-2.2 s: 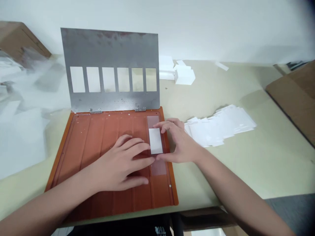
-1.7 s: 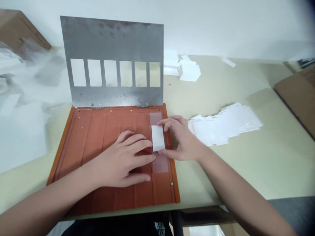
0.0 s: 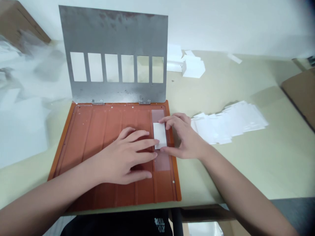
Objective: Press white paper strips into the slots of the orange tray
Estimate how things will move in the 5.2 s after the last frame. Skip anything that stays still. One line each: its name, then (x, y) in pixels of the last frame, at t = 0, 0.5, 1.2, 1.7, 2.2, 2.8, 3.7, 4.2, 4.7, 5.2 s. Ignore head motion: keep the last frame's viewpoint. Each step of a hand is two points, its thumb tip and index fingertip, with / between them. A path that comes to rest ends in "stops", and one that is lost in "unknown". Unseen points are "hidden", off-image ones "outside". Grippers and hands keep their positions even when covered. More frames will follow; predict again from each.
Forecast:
translucent film strip: (160, 139) (160, 139) (160, 139) (160, 137) (160, 134) stops
left hand: (151, 172)/(156, 159) (151, 172)/(155, 160) (152, 174)/(159, 151) (152, 175)/(161, 151) (148, 167)/(159, 156) (148, 163)/(162, 151) (154, 167)/(158, 150) (157, 176)/(162, 151) (157, 176)/(163, 151) (157, 176)/(164, 150)
right hand: (161, 150)/(169, 133) (161, 150)/(169, 133) (160, 150)/(166, 133) (162, 156)/(165, 143) (164, 140)/(167, 142) (165, 135)/(166, 138) (165, 134)/(165, 136) (165, 132)/(163, 133) stops

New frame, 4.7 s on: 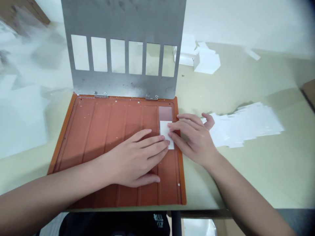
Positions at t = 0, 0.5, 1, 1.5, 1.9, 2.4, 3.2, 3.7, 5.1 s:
left hand: (163, 178)/(169, 151) (162, 177)/(170, 151) (163, 176)/(170, 150) (165, 179)/(171, 149) (164, 180)/(171, 150) (165, 182)/(170, 151) (164, 186)/(169, 150) stops
right hand: (173, 130)/(171, 132) (174, 130)/(171, 132) (173, 130)/(171, 132) (173, 130)/(169, 127) (169, 130)/(166, 117) (172, 132)/(166, 131) (174, 136)/(166, 136) (175, 136)/(163, 136) (179, 134)/(170, 131)

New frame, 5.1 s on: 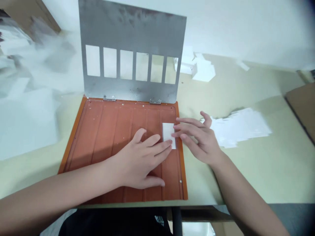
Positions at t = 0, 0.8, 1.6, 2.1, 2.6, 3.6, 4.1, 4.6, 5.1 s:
small white card: (169, 136) (168, 138) (210, 123) (200, 124) (203, 121) hidden hidden hidden hidden
translucent film strip: (169, 136) (168, 138) (210, 123) (200, 124) (203, 121) hidden hidden hidden hidden
translucent film strip: hidden hidden hidden hidden hidden hidden (54, 124) (88, 81) (59, 78)
left hand: (166, 182)/(171, 147) (167, 182)/(168, 148) (152, 150)/(160, 133) (141, 141)/(146, 113) (24, 118)/outside outside (47, 106)/(9, 66) (77, 130)/(97, 119) (57, 119)/(76, 117)
right hand: (181, 134)/(173, 132) (167, 135)/(170, 127) (202, 125)/(213, 111) (197, 128)/(200, 115) (200, 125)/(198, 117) (173, 130)/(171, 122) (56, 129)/(49, 125) (98, 100)/(110, 97) (82, 116)/(87, 112)

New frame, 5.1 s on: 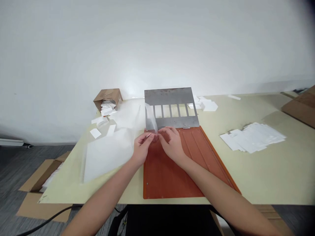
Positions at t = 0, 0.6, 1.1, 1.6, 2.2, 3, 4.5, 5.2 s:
clear plastic backing sheet: (139, 127) (138, 127) (140, 129) (154, 152) (159, 170) (188, 201) (124, 118) (128, 114)
translucent film strip: (152, 119) (148, 121) (153, 122) (164, 136) (174, 147) (213, 153) (206, 151) (206, 152)
left hand: (153, 135)/(154, 136) (157, 137)/(158, 139) (160, 140)/(162, 143) (180, 166)/(185, 167) (193, 185)/(202, 188) outside (120, 115)/(116, 112) (134, 122)/(132, 116)
right hand: (159, 134)/(158, 133) (159, 137)/(155, 138) (164, 138)/(161, 140) (186, 160)/(181, 160) (204, 175)/(196, 176) (204, 133)/(203, 130) (199, 132)/(198, 134) (198, 133)/(197, 138)

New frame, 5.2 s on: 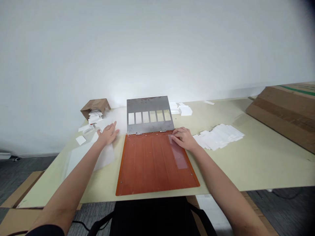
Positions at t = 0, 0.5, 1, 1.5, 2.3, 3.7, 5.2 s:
clear plastic backing sheet: (90, 157) (91, 157) (90, 159) (108, 154) (107, 159) (108, 160) (125, 155)
translucent film strip: hidden hidden hidden hidden hidden (113, 164) (137, 154)
left hand: (118, 129)/(117, 124) (107, 163)/(94, 155) (97, 169)/(94, 163) (109, 172)/(104, 161) (127, 183)/(127, 172) (127, 177)/(129, 178) (125, 166)/(121, 151)
right hand: (172, 136)/(173, 140) (173, 136)/(173, 139) (175, 136)/(175, 138) (143, 165)/(140, 157) (126, 180)/(123, 173) (132, 180)/(127, 179) (151, 155)/(148, 158)

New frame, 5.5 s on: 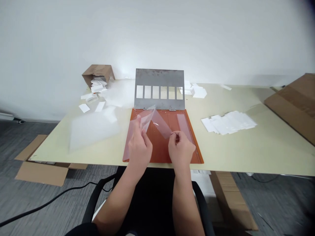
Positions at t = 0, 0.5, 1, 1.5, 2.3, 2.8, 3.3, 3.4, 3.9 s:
clear plastic backing sheet: (139, 130) (152, 131) (152, 130) (151, 125) (145, 124) (149, 127) (143, 128) stops
translucent film strip: (162, 124) (176, 128) stops
left hand: (143, 131)/(140, 116) (160, 130)/(157, 114) (159, 128)/(154, 114) (158, 127)/(151, 112) (147, 138)/(133, 120) (141, 134)/(142, 126) (154, 141)/(148, 137) (154, 141)/(148, 138) (155, 144)/(148, 145)
right hand: (174, 134)/(170, 136) (188, 145)/(184, 147) (188, 149)/(185, 150) (185, 146)/(185, 142) (178, 143)/(178, 141) (172, 141)/(173, 139) (152, 147)/(154, 141) (154, 146)/(155, 143) (157, 148)/(153, 145)

